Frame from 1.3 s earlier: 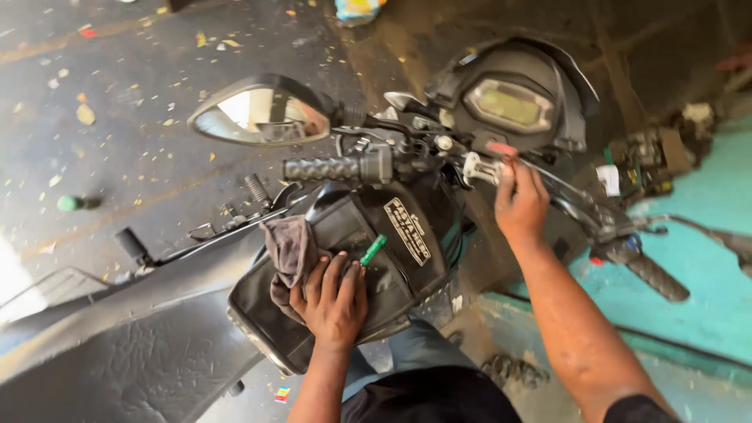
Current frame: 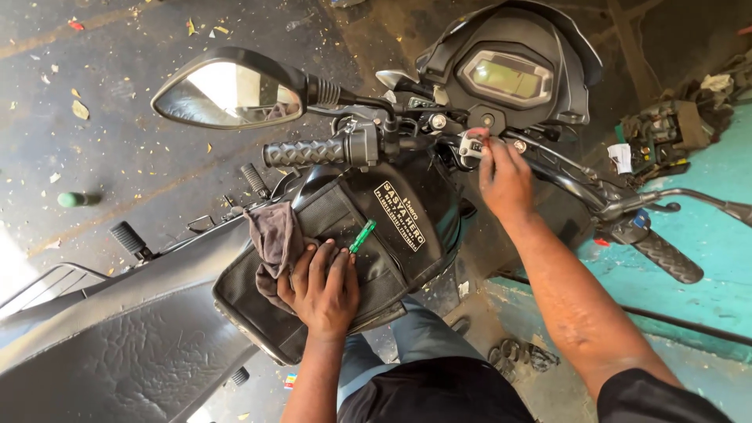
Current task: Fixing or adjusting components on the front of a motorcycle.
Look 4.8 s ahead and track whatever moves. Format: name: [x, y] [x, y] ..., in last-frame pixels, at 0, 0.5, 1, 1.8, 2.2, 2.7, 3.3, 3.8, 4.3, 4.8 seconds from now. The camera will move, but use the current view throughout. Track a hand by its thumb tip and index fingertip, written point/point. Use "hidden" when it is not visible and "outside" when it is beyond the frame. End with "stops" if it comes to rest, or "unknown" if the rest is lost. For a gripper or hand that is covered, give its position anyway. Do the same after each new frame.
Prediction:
small red-handled tool: [478, 134] [481, 131] [530, 146] [509, 162] [517, 157] [483, 143] [485, 142] [551, 241] [557, 256] [528, 255]
grey-brown cloth rag: [275, 244] [275, 244] [275, 244] [275, 244] [275, 244] [275, 244] [275, 244] [501, 274] [456, 97] [474, 197]
green-handled screwdriver: [362, 237] [362, 237] [362, 237] [362, 237] [362, 237] [362, 237] [362, 238] [441, 259] [497, 273] [539, 285]
left hand: [348, 257]/[343, 253] [349, 256]/[344, 252] [351, 256]/[346, 254] [352, 257]/[348, 253] [351, 256]/[346, 254] [352, 257]/[347, 253] [352, 258]/[348, 254] [499, 235]/[495, 241] [482, 133]/[479, 112] [475, 220]/[478, 198]
right hand: [488, 149]/[489, 134] [489, 151]/[491, 136] [529, 162]/[530, 144] [518, 180]/[520, 166] [514, 175]/[514, 165] [485, 163]/[483, 148] [495, 160]/[495, 149] [532, 249]/[533, 229] [552, 273]/[551, 254] [527, 271]/[520, 253]

